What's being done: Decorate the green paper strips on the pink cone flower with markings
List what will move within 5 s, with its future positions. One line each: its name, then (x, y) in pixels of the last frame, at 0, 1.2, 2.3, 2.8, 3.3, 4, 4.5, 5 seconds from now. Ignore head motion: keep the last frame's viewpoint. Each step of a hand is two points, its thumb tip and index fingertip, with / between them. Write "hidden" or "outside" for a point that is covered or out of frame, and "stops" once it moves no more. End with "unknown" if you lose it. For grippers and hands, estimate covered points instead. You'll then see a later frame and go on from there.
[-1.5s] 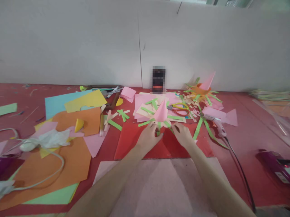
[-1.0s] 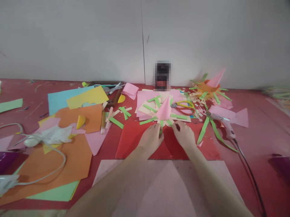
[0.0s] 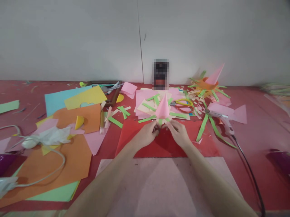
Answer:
left hand: (159, 132)/(162, 131) (158, 129)/(159, 127) (152, 127)/(160, 124) (153, 126)/(160, 121) (152, 128)/(161, 123) (155, 129)/(162, 125) (156, 129)/(161, 126) (158, 131)/(162, 127)
right hand: (167, 123)/(164, 130) (165, 125)/(168, 134) (165, 125)/(167, 134) (167, 124)/(170, 133) (167, 124)/(164, 125) (165, 126)/(162, 126) stops

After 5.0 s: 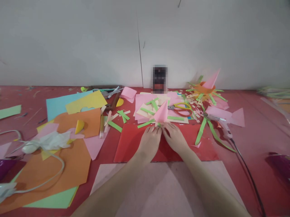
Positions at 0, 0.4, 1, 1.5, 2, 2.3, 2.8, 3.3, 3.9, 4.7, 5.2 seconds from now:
yellow pen: (102, 125) (102, 125) (102, 125) (102, 125) (102, 125) (102, 125) (102, 125) (102, 125) hidden hidden (171, 127)
left hand: (157, 135)/(161, 131) (157, 135)/(161, 132) (149, 126)/(153, 122) (144, 124)/(144, 125) (148, 127)/(148, 129) (148, 130)/(149, 126) (148, 131)/(150, 130) (121, 124)/(123, 126) (121, 127)/(121, 127) (130, 122)/(128, 122) (143, 128)/(146, 125)
right hand: (164, 129)/(160, 128) (164, 130)/(160, 128) (170, 127)/(167, 126) (173, 127)/(171, 124) (179, 126)/(176, 122) (175, 126)/(174, 124) (171, 127)/(172, 125) (172, 125)/(172, 127) (172, 125)/(172, 127) (178, 125)/(175, 123) (172, 130)/(169, 125)

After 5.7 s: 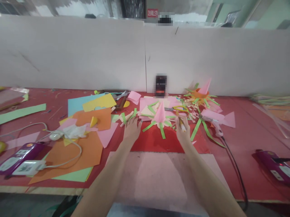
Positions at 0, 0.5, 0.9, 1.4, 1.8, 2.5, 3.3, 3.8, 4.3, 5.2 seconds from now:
yellow pen: (182, 123) (180, 123) (180, 123) (180, 122) (179, 122) (179, 124) (176, 126) (177, 124) (179, 125) (174, 123)
left hand: (140, 122)/(139, 118) (143, 124)/(139, 119) (144, 125)/(143, 119) (139, 123)/(134, 119) (140, 122)/(135, 116) (141, 124)/(141, 123) (149, 127)/(149, 125) (151, 129)/(154, 125) (151, 130)/(154, 126) (165, 140)/(166, 133)
right hand: (177, 119)/(176, 119) (175, 120)/(175, 119) (175, 119)/(174, 120) (177, 119)/(175, 118) (175, 119)/(174, 118) (176, 121)/(174, 121) (174, 127)/(171, 123) (174, 125)/(172, 121) (180, 127)/(175, 121) (172, 119)/(169, 124)

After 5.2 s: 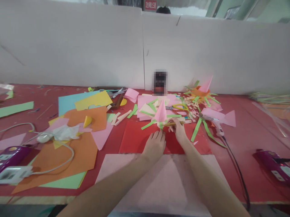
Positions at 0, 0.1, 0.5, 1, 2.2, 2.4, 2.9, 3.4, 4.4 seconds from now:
yellow pen: (174, 123) (173, 122) (174, 121) (172, 120) (172, 118) (176, 117) (172, 119) stops
right hand: (172, 119)/(169, 124) (170, 118)/(167, 123) (171, 116)/(168, 122) (164, 116)/(168, 122) (168, 114)/(167, 121) (168, 114)/(169, 117) (164, 116)/(168, 122) stops

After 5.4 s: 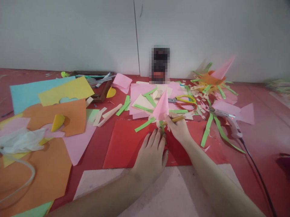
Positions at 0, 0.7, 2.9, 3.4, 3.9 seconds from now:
yellow pen: (174, 120) (175, 120) (174, 121) (175, 121) (180, 118)
right hand: (166, 116)/(171, 125) (166, 115)/(170, 125) (164, 116)/(170, 126) (165, 116)/(170, 127) (174, 112)/(174, 120)

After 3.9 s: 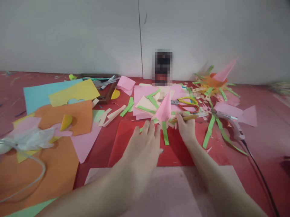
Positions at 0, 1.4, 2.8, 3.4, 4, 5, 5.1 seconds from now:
yellow pen: (183, 119) (177, 121) (180, 119) (182, 119) (173, 124) (172, 125) (174, 124)
right hand: (177, 113)/(177, 121) (168, 117)/(172, 126) (173, 113)/(174, 123) (173, 113)/(175, 123) (165, 122)/(166, 128) stops

